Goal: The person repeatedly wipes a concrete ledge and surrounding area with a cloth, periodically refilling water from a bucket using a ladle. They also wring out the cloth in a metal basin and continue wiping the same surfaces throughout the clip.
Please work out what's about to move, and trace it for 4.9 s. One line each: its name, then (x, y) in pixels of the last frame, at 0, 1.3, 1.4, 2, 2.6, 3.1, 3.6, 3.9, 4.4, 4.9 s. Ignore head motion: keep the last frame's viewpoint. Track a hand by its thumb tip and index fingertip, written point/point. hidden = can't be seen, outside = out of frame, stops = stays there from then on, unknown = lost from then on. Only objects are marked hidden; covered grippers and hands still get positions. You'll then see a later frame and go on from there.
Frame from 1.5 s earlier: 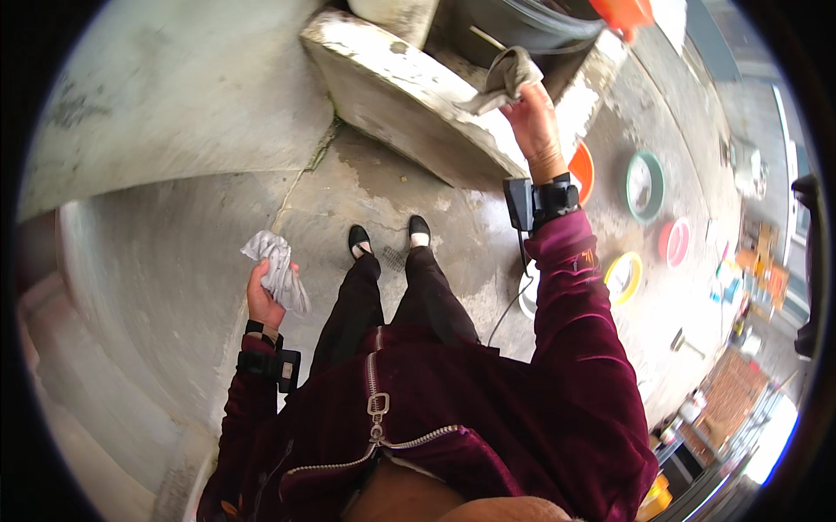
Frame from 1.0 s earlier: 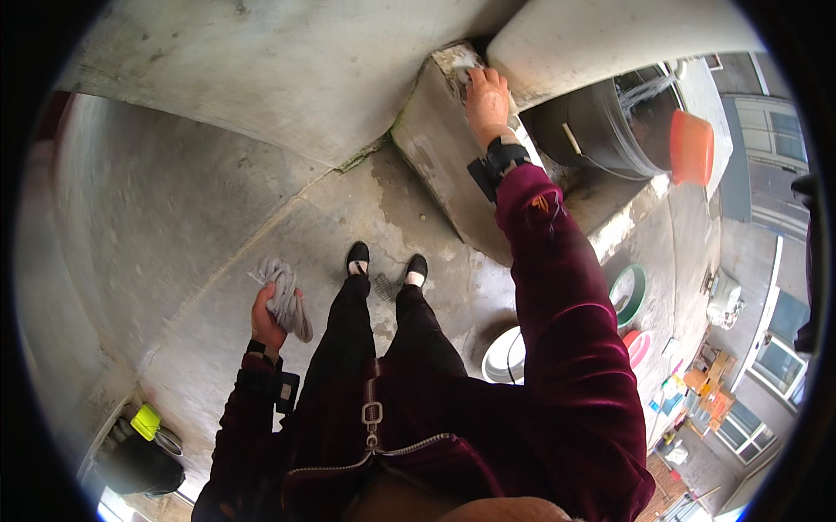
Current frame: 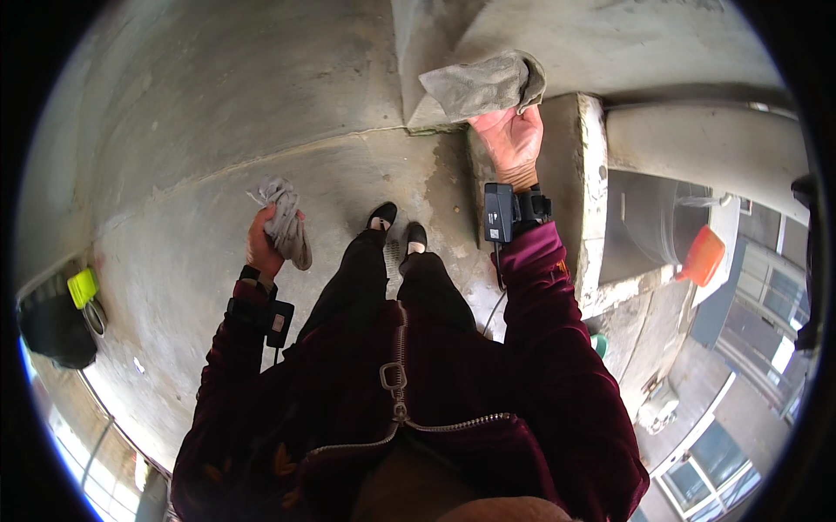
dirty gray-brown rag: (487, 85) (360, 94) (338, 97) (131, 200) (91, 256) (91, 294) (92, 316) (76, 288) (76, 252) (50, 210)
light gray-white cloth: (285, 221) (242, 313) (233, 320) (167, 353) (134, 360) (145, 371) (133, 381) (125, 380) (104, 372) (60, 339)
left hand: (271, 206)/(290, 201) (226, 316)/(234, 297) (219, 322)/(227, 305) (161, 360)/(164, 346) (132, 368)/(133, 359) (146, 382)/(148, 375) (134, 392)/(135, 384) (125, 390)/(126, 382) (101, 380)/(103, 370) (58, 346)/(62, 337)
right hand: (529, 91)/(505, 68) (365, 65)/(349, 77) (341, 67)/(326, 81) (117, 200)/(118, 197) (81, 260)/(85, 264) (87, 300)/(90, 301) (86, 320)/(87, 317) (72, 288)/(74, 288) (71, 254)/(73, 253) (50, 206)/(53, 197)

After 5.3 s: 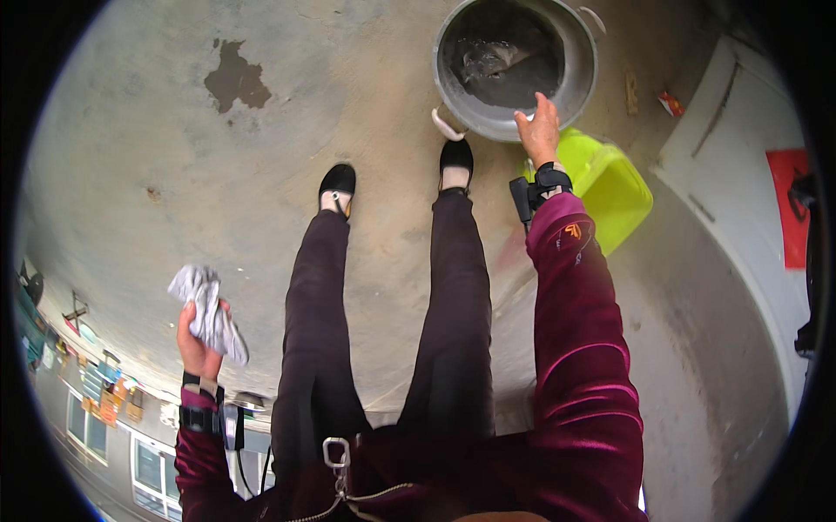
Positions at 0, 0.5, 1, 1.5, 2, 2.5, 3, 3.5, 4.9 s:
dirty gray-brown rag: (487, 59) (446, 57) (459, 62) (459, 55) (468, 64) (432, 77) (458, 64) (451, 71) (426, 83)
light gray-white cloth: (209, 311) (205, 292) (206, 288) (205, 278) (207, 274) (206, 275) (207, 270) stops
left hand: (191, 308)/(213, 298) (189, 280)/(211, 281) (191, 278)/(212, 280) (191, 267)/(212, 271) (191, 262)/(212, 267) (190, 263)/(210, 269) (191, 259)/(212, 263) stops
right hand: (519, 109)/(539, 89) (456, 69)/(470, 63) (461, 79)/(480, 59) (464, 49)/(464, 53) (473, 51)/(477, 60) (443, 75)/(451, 71) (447, 91)/(464, 67) (461, 72)/(461, 68) (423, 93)/(437, 83)

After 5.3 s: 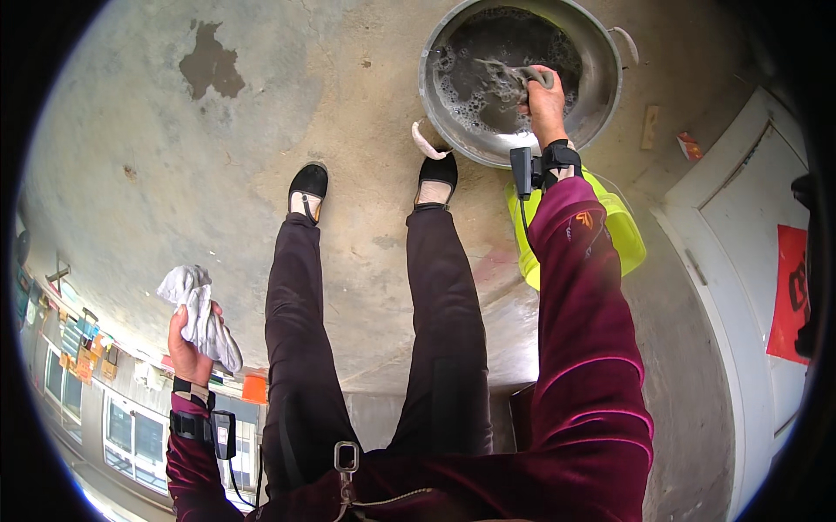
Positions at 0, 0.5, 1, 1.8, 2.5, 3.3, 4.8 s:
dirty gray-brown rag: (520, 78) (566, 85) (581, 95) (591, 104) (654, 109) (691, 127) outside
light gray-white cloth: (200, 315) (201, 320) (204, 321) (211, 327) (204, 335) (198, 348) (195, 363)
left hand: (181, 304)/(203, 298) (182, 310)/(204, 300) (185, 312)/(206, 300) (190, 318)/(213, 305) (182, 332)/(202, 307) (174, 347)/(189, 319) (176, 364)/(190, 345)
right hand: (530, 83)/(530, 69) (552, 85)/(556, 78) (582, 84)/(577, 85) (598, 90)/(588, 101) (679, 90)/(663, 87) (713, 91)/(684, 107) outside

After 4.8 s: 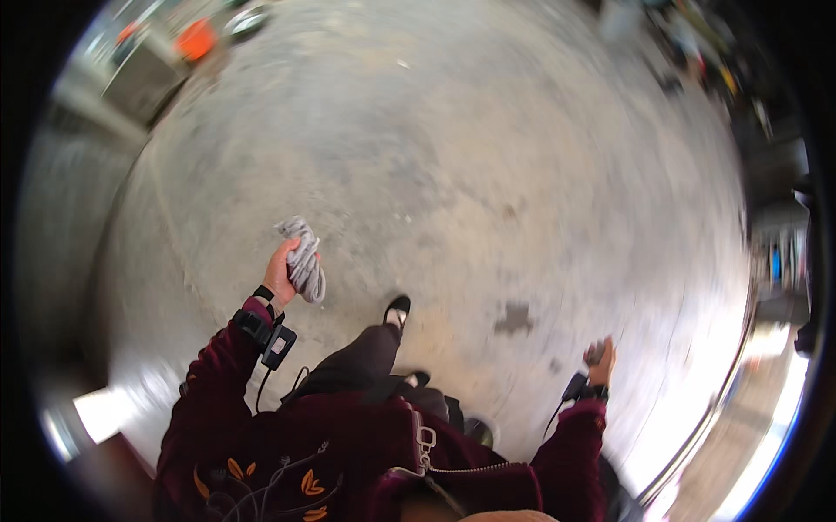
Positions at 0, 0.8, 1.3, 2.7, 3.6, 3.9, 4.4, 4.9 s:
dirty gray-brown rag: (594, 354) (661, 157) outside outside outside outside outside outside
light gray-white cloth: (303, 257) (333, 226) (317, 114) outside outside outside outside outside
left hand: (295, 240)/(309, 240) (315, 211)/(322, 210) (296, 109)/(303, 108) outside outside outside outside outside
right hand: (609, 341)/(601, 344) (662, 154)/(667, 141) outside outside outside outside outside outside

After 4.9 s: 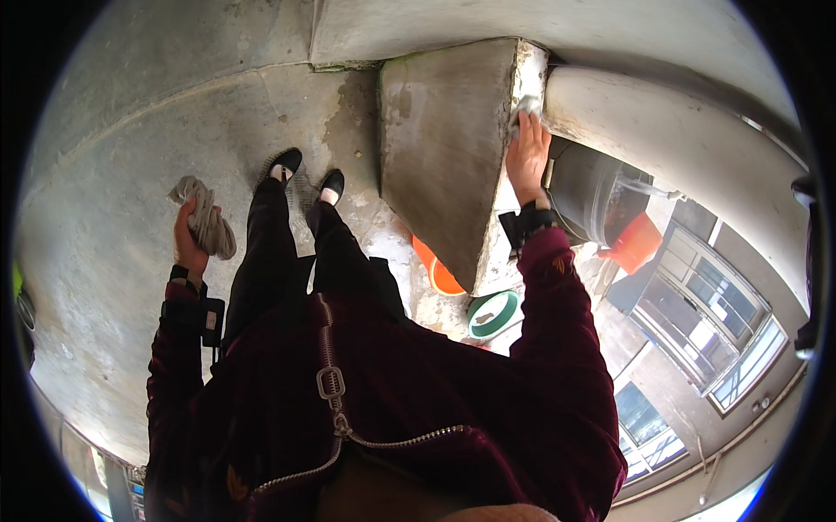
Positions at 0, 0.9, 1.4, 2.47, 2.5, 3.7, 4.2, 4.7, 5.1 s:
dirty gray-brown rag: (525, 110) (519, 117) (514, 94) (465, 254) (464, 265) (549, 286) (555, 282) (463, 322) (556, 296)
light gray-white cloth: (205, 218) (188, 217) (185, 195) (169, 181) (169, 180) (217, 231) (283, 273) (287, 275) (295, 291)
left hand: (190, 199)/(204, 194) (173, 199)/(189, 194) (173, 175)/(189, 172) (164, 155)/(179, 152) (164, 155)/(179, 151) (217, 208)/(229, 204) (291, 253)/(300, 249) (297, 258)/(305, 250) (303, 274)/(307, 268)
right hand: (519, 136)/(523, 110) (510, 147)/(514, 118) (505, 127)/(507, 98) (444, 281)/(459, 260) (444, 291)/(458, 271) (540, 294)/(555, 287) (535, 292)/(550, 283) (450, 338)/(462, 327) (546, 306)/(559, 297)

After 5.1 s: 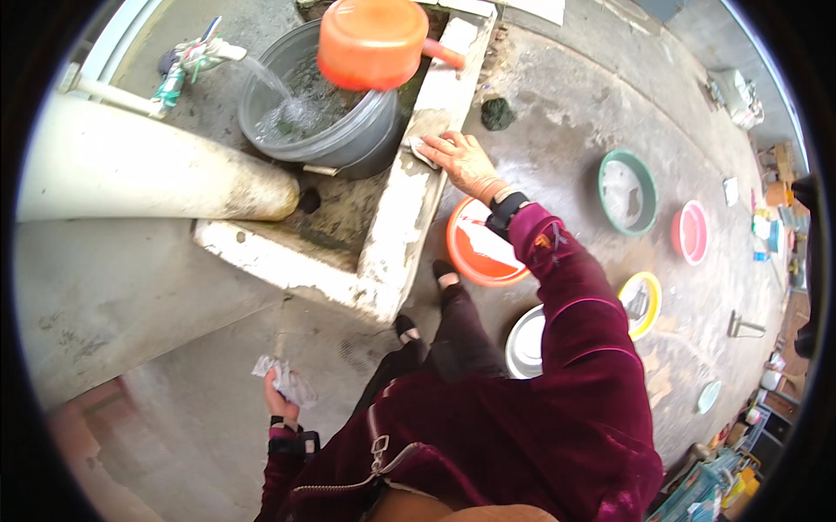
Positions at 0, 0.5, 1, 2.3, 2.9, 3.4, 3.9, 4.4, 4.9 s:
dirty gray-brown rag: (423, 150) (472, 85) (459, 58) (440, 110) (400, 233) (403, 164) (382, 260) (317, 284) (251, 230)
light gray-white cloth: (285, 380) (310, 366) (313, 361) (317, 370) (313, 383) (306, 401) (309, 401) (327, 413) (340, 412)
left hand: (271, 368)/(279, 364) (293, 353)/(301, 348) (296, 349)/(306, 345) (299, 359)/(310, 353) (295, 375)/(304, 367) (290, 395)/(298, 387) (294, 397)/(300, 388) (308, 410)/(312, 400) (326, 414)/(332, 404)
right hand: (447, 161)/(423, 147) (499, 76)/(487, 60) (460, 54)/(448, 52) (447, 113)/(433, 98) (405, 256)/(382, 253) (404, 170)/(395, 164) (396, 256)/(372, 252) (329, 276)/(307, 286) (256, 225)/(241, 231)

